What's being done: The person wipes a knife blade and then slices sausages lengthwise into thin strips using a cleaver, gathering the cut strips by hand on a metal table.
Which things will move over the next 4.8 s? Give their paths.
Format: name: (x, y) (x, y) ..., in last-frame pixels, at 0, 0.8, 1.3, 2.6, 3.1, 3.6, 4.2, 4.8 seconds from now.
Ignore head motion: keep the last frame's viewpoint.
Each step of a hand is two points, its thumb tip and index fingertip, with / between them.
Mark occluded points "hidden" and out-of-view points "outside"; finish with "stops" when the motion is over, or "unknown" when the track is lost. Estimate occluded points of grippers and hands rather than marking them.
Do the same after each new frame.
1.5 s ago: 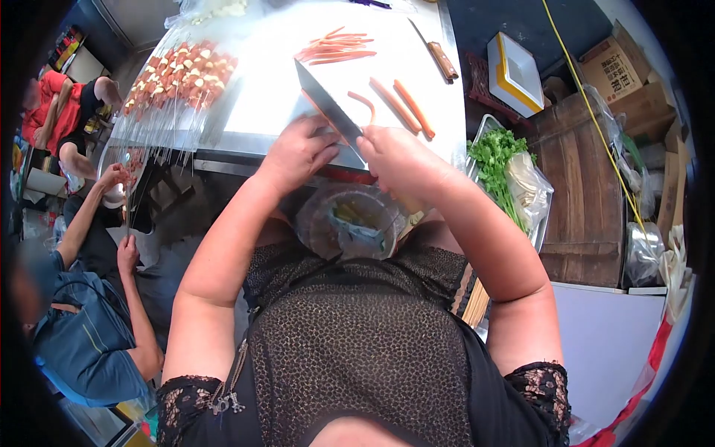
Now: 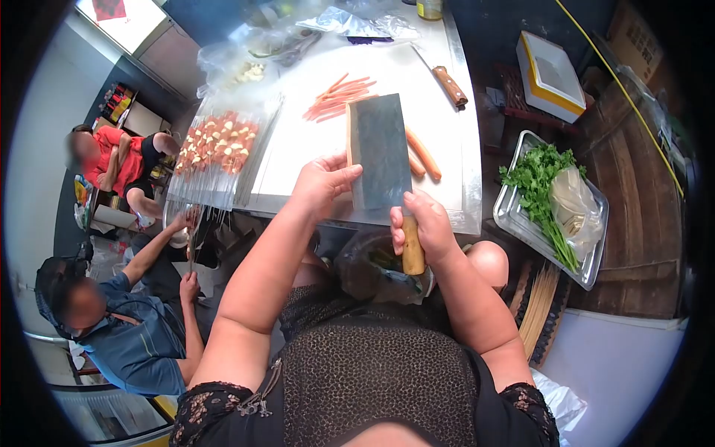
cleaver with wooden handle: (380, 154) (440, 132) (445, 135) (329, 164) (327, 165) (323, 168) (328, 169) (328, 172)
thin sausage strip: (350, 136) (354, 91) hidden hidden hidden hidden hidden hidden
long curved sausage slice: (372, 164) (372, 164) (372, 164) (355, 167) (358, 169) (358, 174) (353, 174) (349, 170)
left hand: (359, 166)/(360, 156) (340, 111)/(344, 92) (360, 156)/(373, 148) (325, 180)/(330, 158) (325, 180)/(329, 159) (330, 184)/(332, 160) (339, 206)/(345, 187) (341, 208)/(346, 190)
right hand: (407, 194)/(401, 203) (460, 174)/(448, 177) (461, 175)/(453, 181) (358, 190)/(368, 197) (358, 187)/(367, 198) (348, 178)/(363, 197) (352, 184)/(363, 197) (351, 192)/(362, 206)

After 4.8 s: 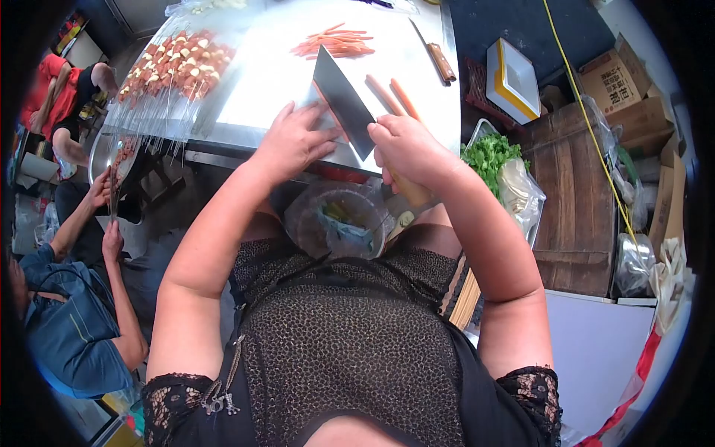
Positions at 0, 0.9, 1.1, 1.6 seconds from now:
cleaver with wooden handle: (344, 104) (397, 97) stops
long curved sausage slice: (332, 114) (342, 75) (346, 87) (354, 85)
left hand: (330, 149)/(337, 132) (336, 93)/(332, 87) (348, 99)/(348, 94) (353, 109)/(351, 101)
right hand: (369, 129)/(372, 147) (428, 134)/(419, 145) (428, 136)/(418, 148) (414, 143)/(400, 147)

